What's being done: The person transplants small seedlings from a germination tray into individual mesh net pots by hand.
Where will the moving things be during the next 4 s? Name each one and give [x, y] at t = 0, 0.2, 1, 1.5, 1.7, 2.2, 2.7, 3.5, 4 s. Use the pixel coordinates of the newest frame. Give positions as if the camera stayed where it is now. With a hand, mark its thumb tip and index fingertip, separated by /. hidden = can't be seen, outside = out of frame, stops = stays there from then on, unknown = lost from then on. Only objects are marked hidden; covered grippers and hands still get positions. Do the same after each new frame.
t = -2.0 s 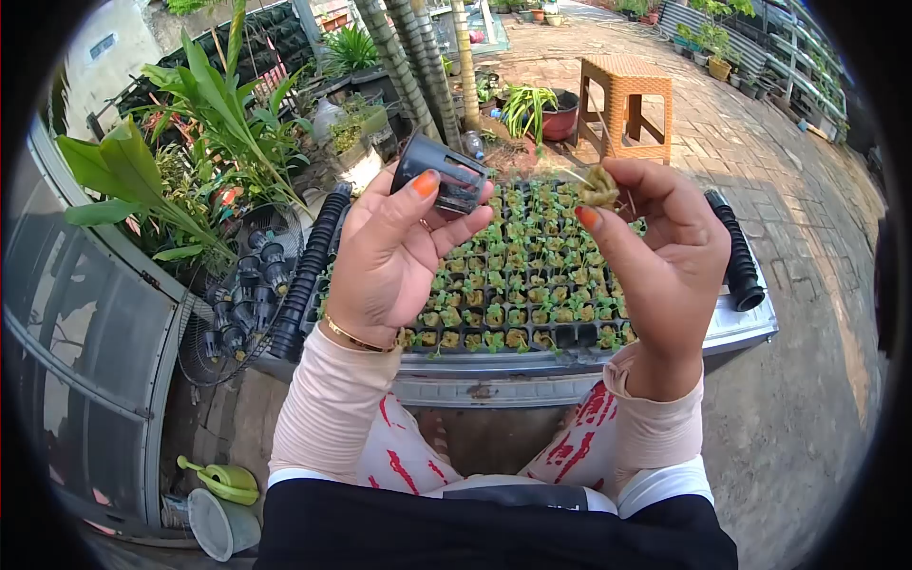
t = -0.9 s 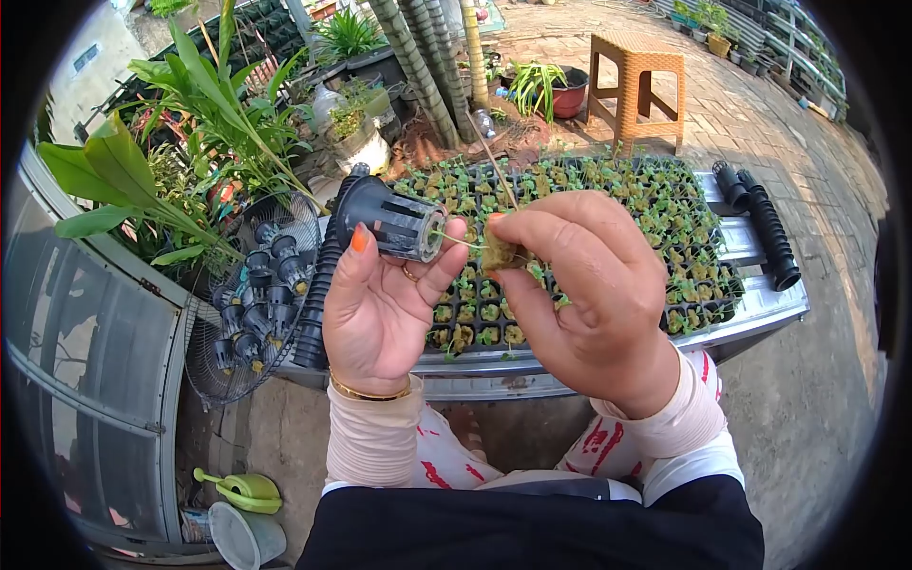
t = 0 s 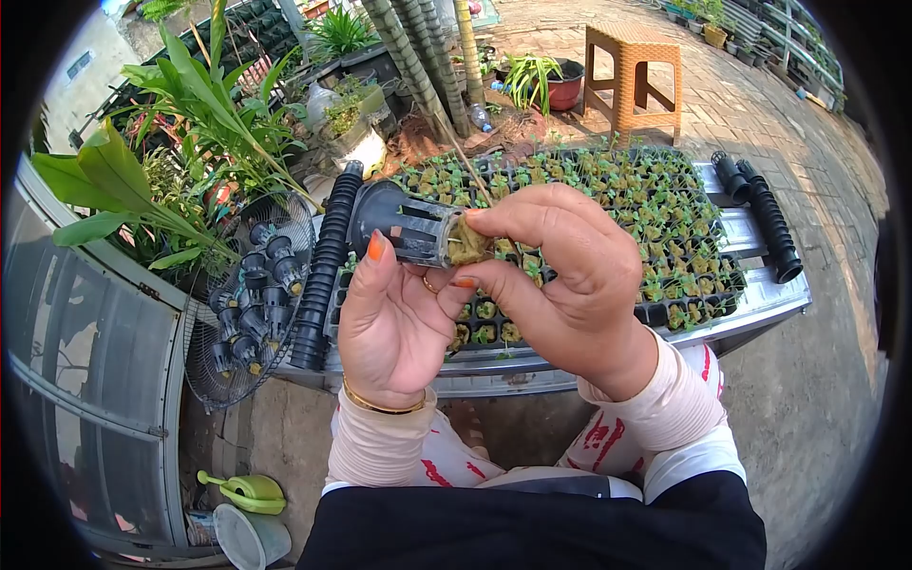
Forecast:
black slotted net pot: [403, 228] [402, 224] [414, 223] [420, 225] [438, 229] [427, 222] [436, 227] [430, 226] [448, 219]
rockwool seedling plug: [467, 241] [463, 240] [474, 232] [478, 232] [489, 240] [486, 230] [479, 240] [487, 224] [496, 224]
thin wooden stick: [467, 165] [457, 162] [463, 171] [447, 172] [454, 183] [455, 165] [445, 198] [490, 181] hidden
left hand: [363, 242]/[405, 208] [365, 238]/[409, 202] [378, 242]/[423, 206] [393, 242]/[422, 201] [416, 249]/[434, 210] [394, 235]/[430, 206] [412, 238]/[441, 215] [413, 235]/[429, 192] [414, 243]/[443, 202]
right hand: [486, 267]/[487, 225] [487, 269]/[482, 229] [496, 247]/[491, 224] [505, 248]/[505, 230] [511, 244]/[509, 230] [511, 253]/[505, 217] [514, 245]/[505, 234] [514, 243]/[508, 201] [518, 241]/[516, 213]

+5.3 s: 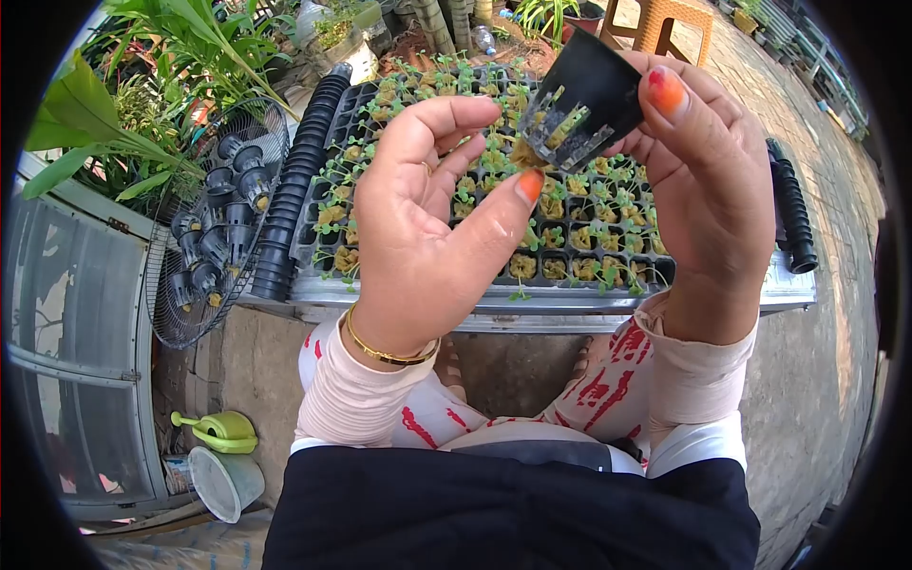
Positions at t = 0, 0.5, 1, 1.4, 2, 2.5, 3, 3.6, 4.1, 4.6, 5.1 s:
black slotted net pot: [581, 103] [572, 112] [567, 117] [607, 109] [611, 143] [630, 174] [612, 146] [527, 164] [500, 143] [526, 162] [527, 163]
rockwool seedling plug: [530, 150] [540, 156] [544, 165] [560, 165] [550, 207] [568, 243] [545, 187] [513, 143] [478, 126] [505, 139] [505, 141]
thin wooden stick: hidden hidden hidden hidden [516, 28] [515, 28] [552, 5] [545, 21] [648, 142] [540, 128] [536, 134]
left hand: [531, 185]/[486, 103] [528, 176]/[527, 131] [518, 168]/[545, 143] [479, 155]/[533, 133] [491, 184]/[555, 164] [517, 210]/[584, 203] [499, 178]/[527, 136] [521, 201]/[475, 110] [496, 172]/[453, 93] [514, 181]/[492, 113] [515, 183]/[493, 116]
right hand: [663, 83]/[604, 56] [630, 80]/[584, 63] [617, 86]/[579, 64] [698, 80]/[607, 45] [738, 174]/[578, 51] [769, 225]/[579, 59] [714, 236]/[596, 45] [540, 246]/[562, 73] [840, 261]/[782, 142] [577, 182]/[583, 144] [580, 179]/[584, 144]

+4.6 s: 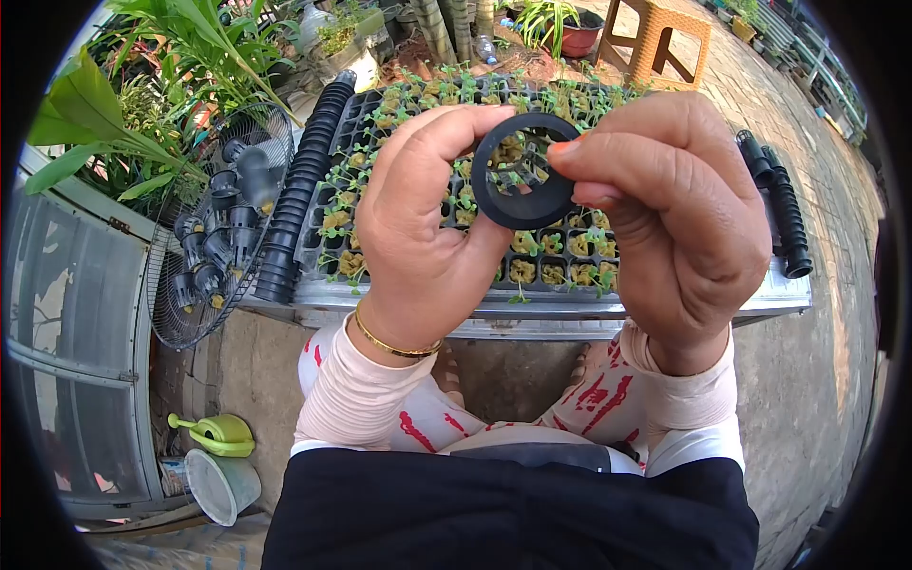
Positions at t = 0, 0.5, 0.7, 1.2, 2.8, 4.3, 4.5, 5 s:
black slotted net pot: [527, 171] [528, 173] [527, 174] [529, 178] [534, 185] [359, 135] [315, 149] [185, 165]
rockwool seedling plug: [507, 150] [508, 151] [507, 153] [509, 157] [518, 161] [323, 159] [275, 179] hidden
left hand: [515, 190]/[496, 124] [517, 191]/[497, 127] [515, 192]/[495, 125] [518, 194]/[498, 130] [516, 197]/[508, 132] [352, 185]/[291, 117] [303, 194]/[239, 153] [178, 203]/[160, 181]
right hand: [575, 190]/[581, 155] [577, 187]/[582, 155] [572, 190]/[580, 165] [572, 197]/[587, 166] [581, 195]/[596, 162] [294, 103]/[312, 54] [238, 167]/[243, 115] [151, 216]/[172, 161]

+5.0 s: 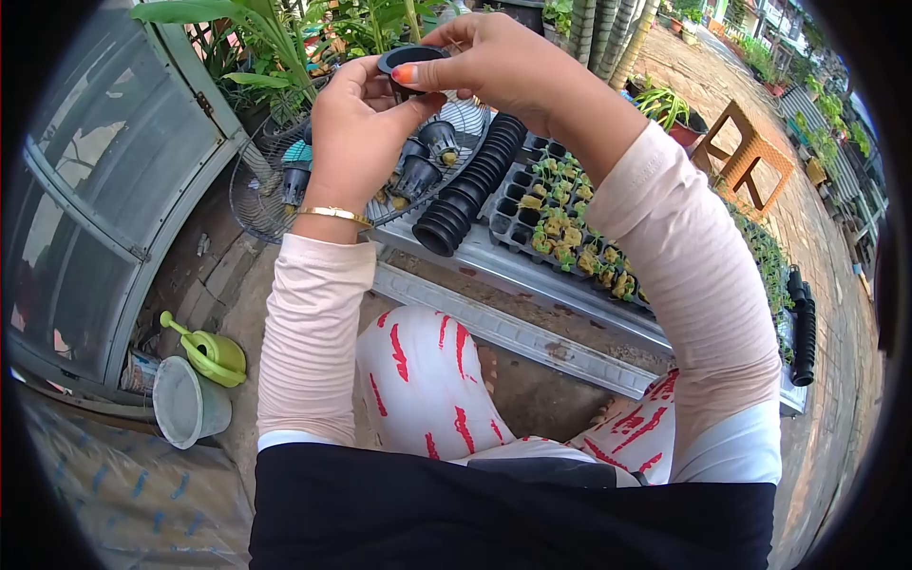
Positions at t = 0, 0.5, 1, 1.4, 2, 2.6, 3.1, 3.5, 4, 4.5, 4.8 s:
black slotted net pot: [412, 71] [358, 152] [390, 115] stops
thin wooden stick: hidden hidden hidden [597, 111] [552, 143] [559, 153] [563, 151] [565, 147] [565, 144] [559, 150] [567, 129]
rockwool seedling plug: hidden hidden hidden [543, 167] [543, 167] [543, 167] [543, 167] [547, 164] [547, 165] [545, 162] [549, 139]
left hand: [431, 99]/[410, 66] [381, 168]/[353, 150] [409, 154]/[379, 109] [474, 146]/[461, 119] [520, 162]/[529, 143] [529, 166]/[540, 149] [533, 168]/[539, 156] [537, 160]/[538, 151] [537, 165]/[534, 156] [536, 160]/[532, 153] [539, 139]/[537, 134]
right hand: [401, 88]/[426, 59] [356, 152]/[402, 143] [552, 28]/[539, 49] [610, 88]/[602, 95] [560, 130]/[561, 131] [563, 139]/[560, 145] [569, 131]/[564, 137] [575, 128]/[571, 131] [571, 126]/[571, 129] [565, 134]/[565, 140] [572, 109]/[571, 118]

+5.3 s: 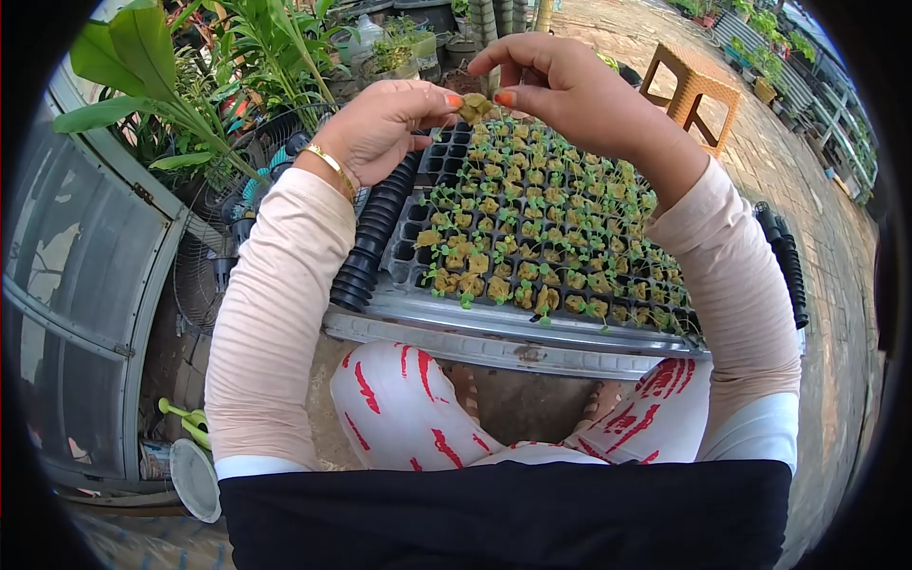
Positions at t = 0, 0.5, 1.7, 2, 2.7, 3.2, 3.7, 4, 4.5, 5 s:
thin wooden stick: [489, 83] hidden hidden hidden [532, 90] [503, 94] [492, 105] [486, 98] [451, 148] [449, 163]
rockwool seedling plug: [475, 107] [652, 126] [588, 82] [535, 98] [469, 124] [444, 135] stops
left hand: [451, 95]/[458, 103] [619, 111]/[618, 117] [546, 51]/[559, 69] [438, 104]/[440, 101] [442, 138]/[439, 132] [430, 139]/[434, 123] [447, 116]/[444, 112] [454, 125]/[455, 119] [409, 188]/[413, 174] [416, 207]/[425, 190]
right hand: [502, 89]/[478, 69] [653, 147]/[650, 113] [601, 116]/[595, 70] [525, 69]/[510, 56] [524, 54]/[509, 51] [499, 69]/[497, 65] [490, 79]/[489, 75] [486, 73]/[487, 68] [442, 127]/[442, 124] [438, 154]/[433, 146]

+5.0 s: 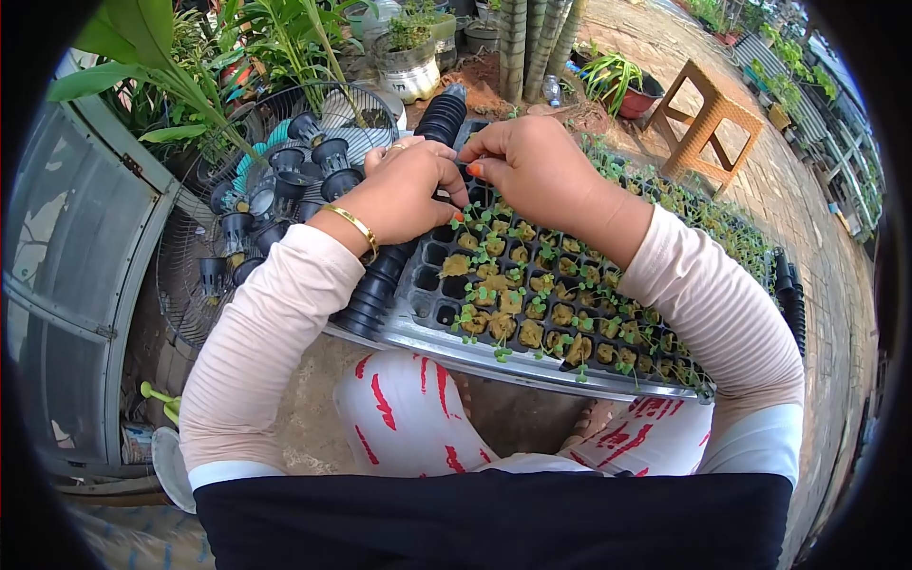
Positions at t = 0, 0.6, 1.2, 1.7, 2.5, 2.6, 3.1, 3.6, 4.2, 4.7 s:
thin wooden stick: [490, 179] [481, 195] [483, 197] [484, 200] [491, 195] [487, 197] [493, 194] [500, 172] [509, 142] [579, 125]
rockwool seedling plug: [502, 211] [502, 211] [502, 211] [502, 211] [502, 211] [502, 211] [502, 211] [489, 205] [472, 196] [509, 145]
left hand: [443, 221]/[455, 203] [440, 220]/[457, 202] [440, 222]/[456, 205] [440, 220]/[461, 207] [442, 222]/[462, 209] [444, 223]/[465, 211] [443, 218]/[464, 209] [460, 210]/[463, 205] [462, 194]/[455, 192] [501, 131]/[508, 134]
right hand: [480, 167]/[474, 156] [480, 176]/[478, 177] [480, 189]/[478, 189] [481, 179]/[480, 183] [491, 171]/[493, 170] [492, 171]/[493, 166] [486, 170]/[487, 172] [495, 168]/[496, 167] [531, 107]/[524, 103] [603, 117]/[576, 87]

